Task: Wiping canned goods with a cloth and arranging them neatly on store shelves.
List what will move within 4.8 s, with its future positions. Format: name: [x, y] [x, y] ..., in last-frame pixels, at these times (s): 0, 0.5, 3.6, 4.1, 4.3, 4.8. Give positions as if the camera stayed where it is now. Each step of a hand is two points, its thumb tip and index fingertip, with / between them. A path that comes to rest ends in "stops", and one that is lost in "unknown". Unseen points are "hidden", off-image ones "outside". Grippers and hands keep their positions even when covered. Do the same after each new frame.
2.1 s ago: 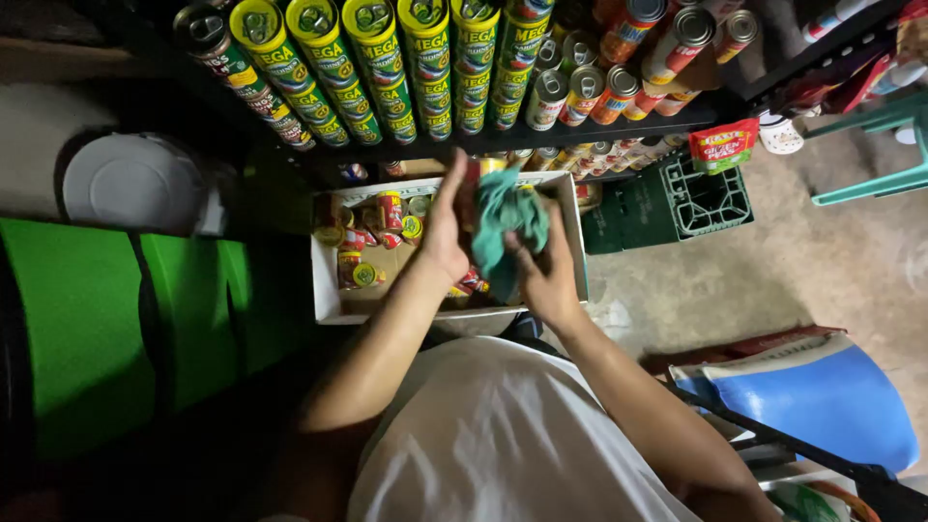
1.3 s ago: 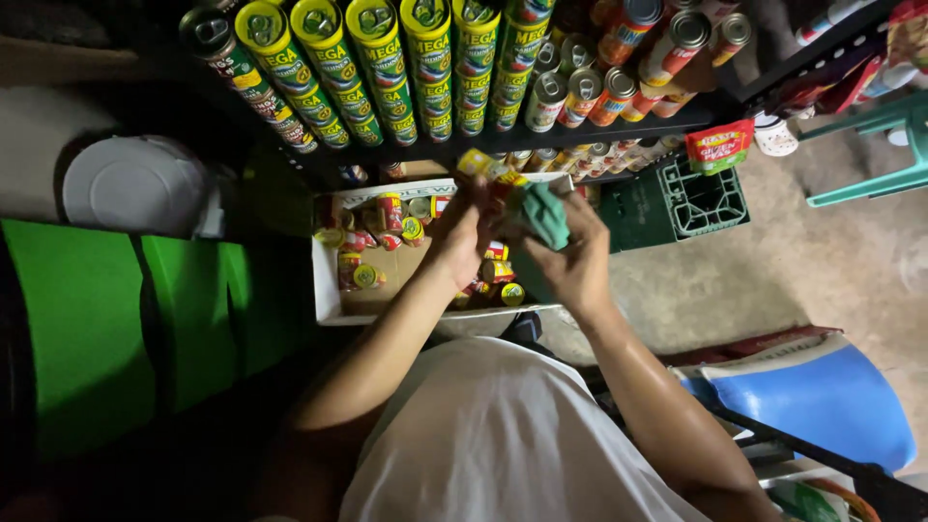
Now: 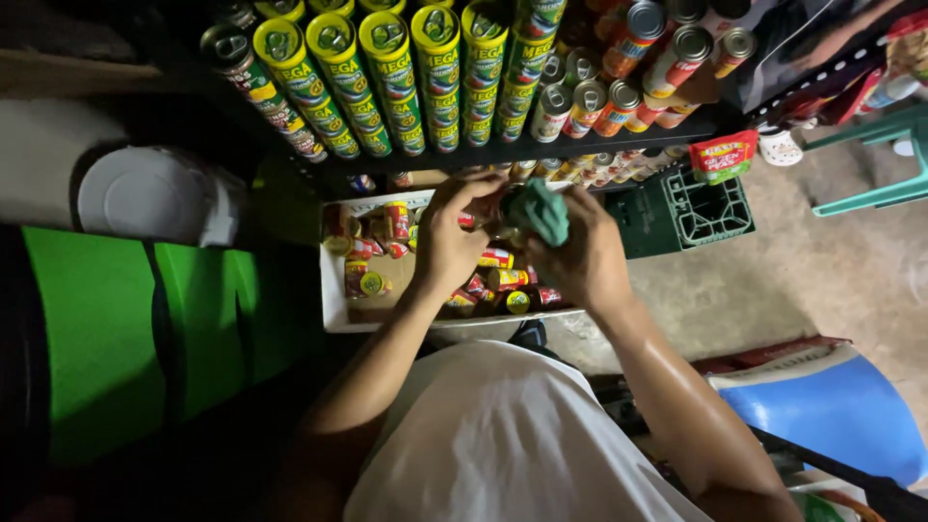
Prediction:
green cloth: [536, 215] [538, 218] [520, 234] stops
red and yellow sardine can: [486, 210] [496, 210] outside hidden hidden hidden
right hand: [523, 249]/[536, 226] [512, 249]/[522, 225] outside outside unknown

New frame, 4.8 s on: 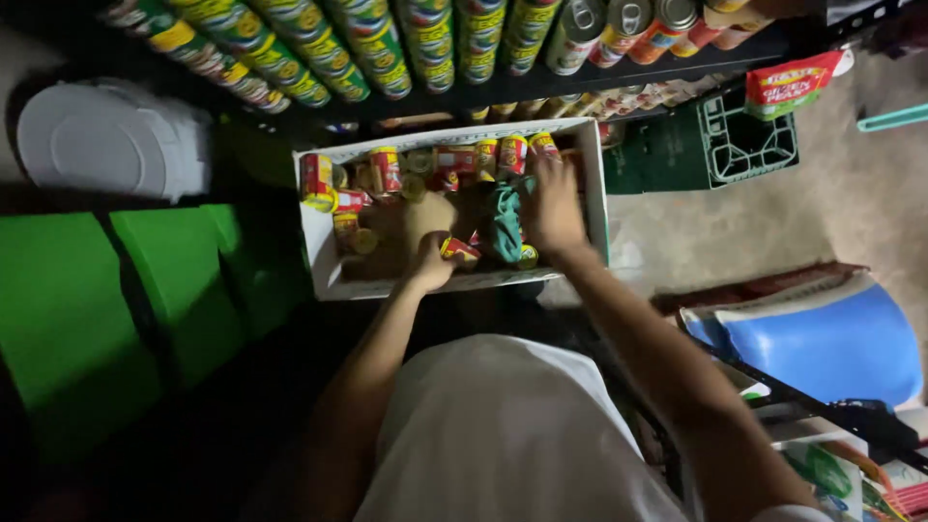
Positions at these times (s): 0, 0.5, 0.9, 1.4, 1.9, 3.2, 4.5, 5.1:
green cloth: [506, 220] [522, 211] [621, 248] [684, 237] [799, 313] [753, 293] [651, 337] [665, 383]
red and yellow sardine can: hidden hidden [458, 233] [546, 213] [588, 205] [573, 191] [530, 200] [523, 200]
left hand: [462, 254]/[449, 238] [444, 253]/[441, 236] [464, 243]/[464, 211] [542, 178]/[549, 172] [590, 168]/[593, 178] [569, 145]/[586, 136] [503, 148]/[540, 153] [499, 149]/[536, 152]
right hand: [524, 194]/[531, 161] [521, 246]/[524, 203] [641, 229]/[621, 221] [620, 184]/[646, 154] [655, 217]/[699, 179] [630, 197]/[707, 151] [586, 231]/[617, 188] [577, 236]/[612, 197]

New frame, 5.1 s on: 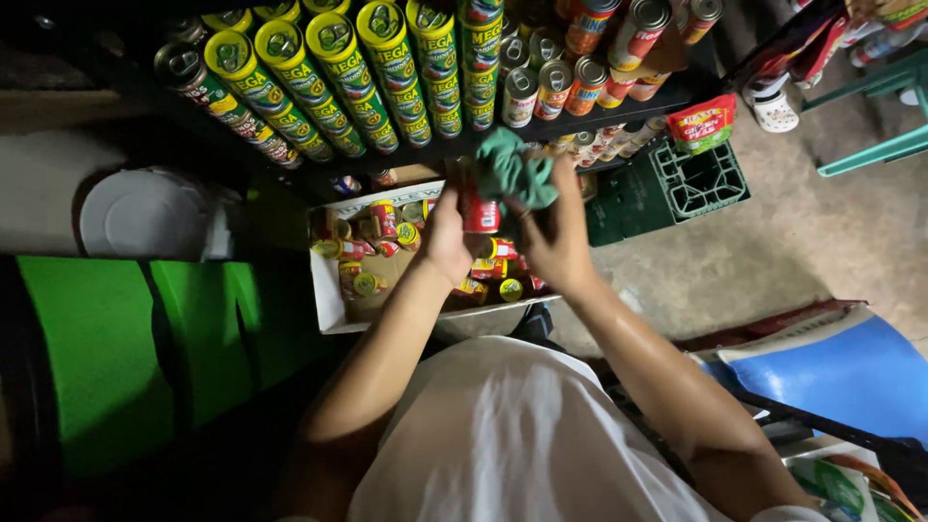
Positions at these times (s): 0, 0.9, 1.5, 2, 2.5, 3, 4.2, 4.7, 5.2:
green cloth: [512, 170] [545, 200] [522, 215] [550, 209] [491, 219] [512, 194] [527, 215] [488, 225] [488, 225]
red and yellow sardine can: [480, 206] [482, 172] [477, 169] [456, 170] [458, 205] [467, 200] [452, 189] [451, 182] outside
left hand: [454, 166]/[484, 170] [483, 178]/[493, 176] [472, 178]/[487, 184] [496, 183]/[464, 148] [483, 200]/[476, 161] [461, 197]/[478, 164] [452, 203]/[451, 158] [472, 200]/[425, 154] outside
right hand: [509, 198]/[523, 160] [519, 213]/[532, 195] [505, 224]/[512, 207] [532, 212]/[541, 200] [512, 242]/[490, 192] [500, 221]/[509, 204] [515, 228]/[522, 216] [509, 226]/[512, 203] [514, 38]/outside

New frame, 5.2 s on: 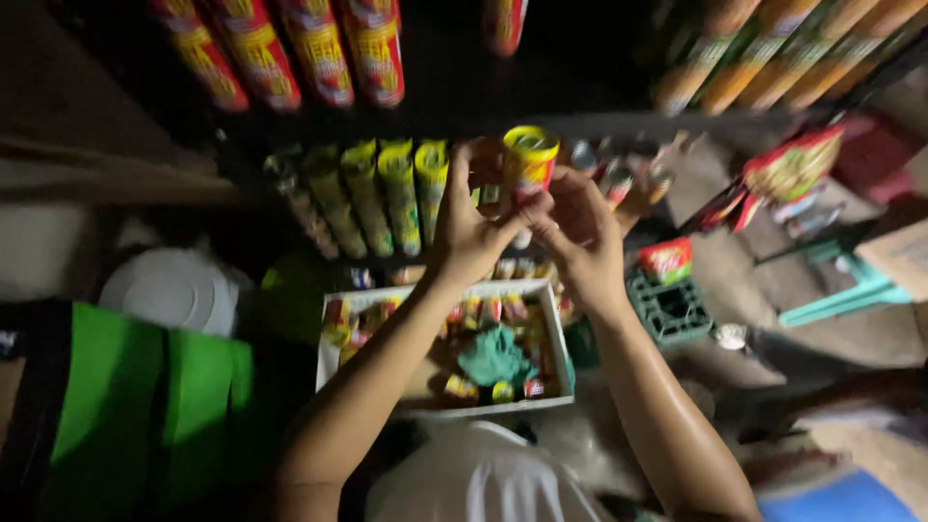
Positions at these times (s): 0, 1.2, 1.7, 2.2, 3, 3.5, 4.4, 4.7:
green cloth: [494, 357] [494, 357] [494, 357] [494, 357] [494, 357] [494, 357] [484, 357] [437, 340]
red and yellow sardine can: [505, 25] outside outside outside outside hidden hidden hidden
red and yellow sardine can: [529, 165] outside outside outside hidden hidden hidden hidden
red and yellow sardine can: [391, 335] [391, 335] [391, 335] [391, 335] [391, 335] [391, 335] [411, 369] [437, 377]
left hand: [545, 197]/[495, 142] outside [489, 34]/outside [486, 25]/outside [546, 74]/[579, 45] [428, 369]/[439, 347] [404, 358]/[407, 365] [426, 357]/[437, 362]
right hand: [523, 215]/[542, 168] outside outside outside [549, 217]/[551, 185] [477, 393]/[482, 344] [516, 325]/[494, 334] [425, 346]/[440, 332]

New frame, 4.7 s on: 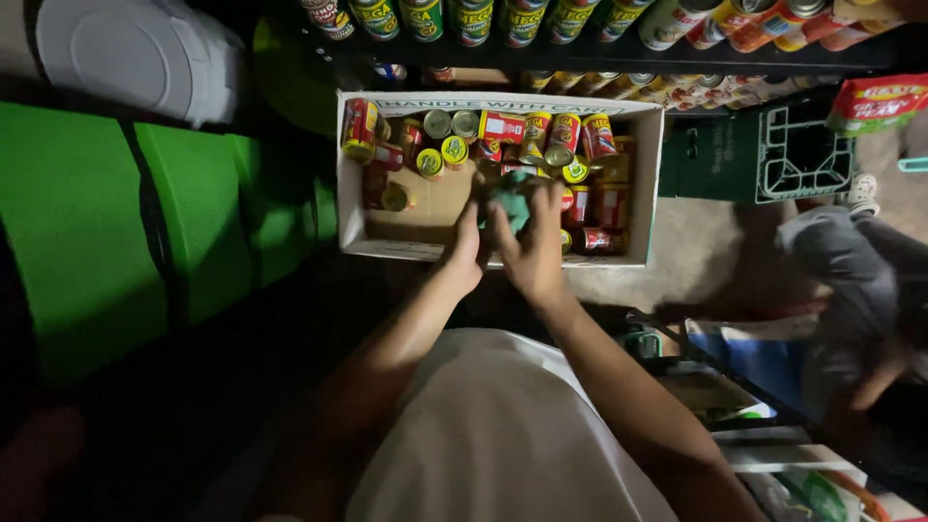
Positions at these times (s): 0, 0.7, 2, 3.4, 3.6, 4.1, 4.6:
green cloth: [509, 207] [552, 200] [595, 173] [597, 192] [618, 191] [580, 192] [584, 157]
red and yellow sardine can: [486, 210] [511, 220] [560, 206] [566, 143] [555, 141] [593, 190] [562, 176]
left hand: [479, 187]/[488, 189] [512, 183]/[512, 179] [578, 124]/[562, 98] [575, 141]/[557, 136] [599, 164]/[563, 105] [599, 162]/[625, 141] [570, 165]/[601, 160]
right hand: [489, 207]/[514, 189] [542, 182]/[564, 173] [608, 157]/[631, 136] [572, 220]/[598, 188] [583, 218]/[615, 190] [576, 232]/[597, 209] [580, 202]/[607, 171]

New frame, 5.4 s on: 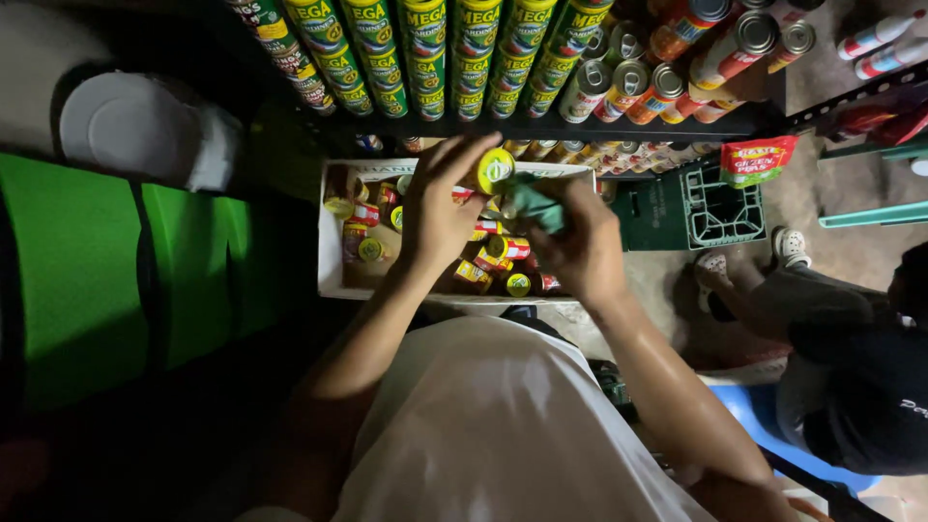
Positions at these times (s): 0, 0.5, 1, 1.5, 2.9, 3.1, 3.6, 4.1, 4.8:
green cloth: [534, 206] [518, 227] [518, 227] [518, 227] [518, 227] [518, 227] [517, 205] [509, 227] [534, 168]
red and yellow sardine can: [493, 173] [493, 186] [518, 149] outside outside outside hidden hidden hidden
red and yellow sardine can: [339, 190] [339, 190] [339, 190] [339, 190] [339, 190] [339, 190] [339, 190] [398, 195] [505, 204]
left hand: [490, 189]/[502, 138] [510, 200]/[480, 158] [508, 153]/[500, 112] outside [494, 34]/outside [409, 164]/[409, 120] [359, 191]/[327, 167] [381, 201]/[388, 207] [496, 167]/[504, 171]
right hand: [519, 227]/[534, 188] [530, 228]/[537, 206] [511, 189]/[544, 138] outside [603, 36]/outside [517, 178]/[516, 148] [517, 231]/[523, 207] [530, 218]/[533, 205] [525, 174]/[552, 148]

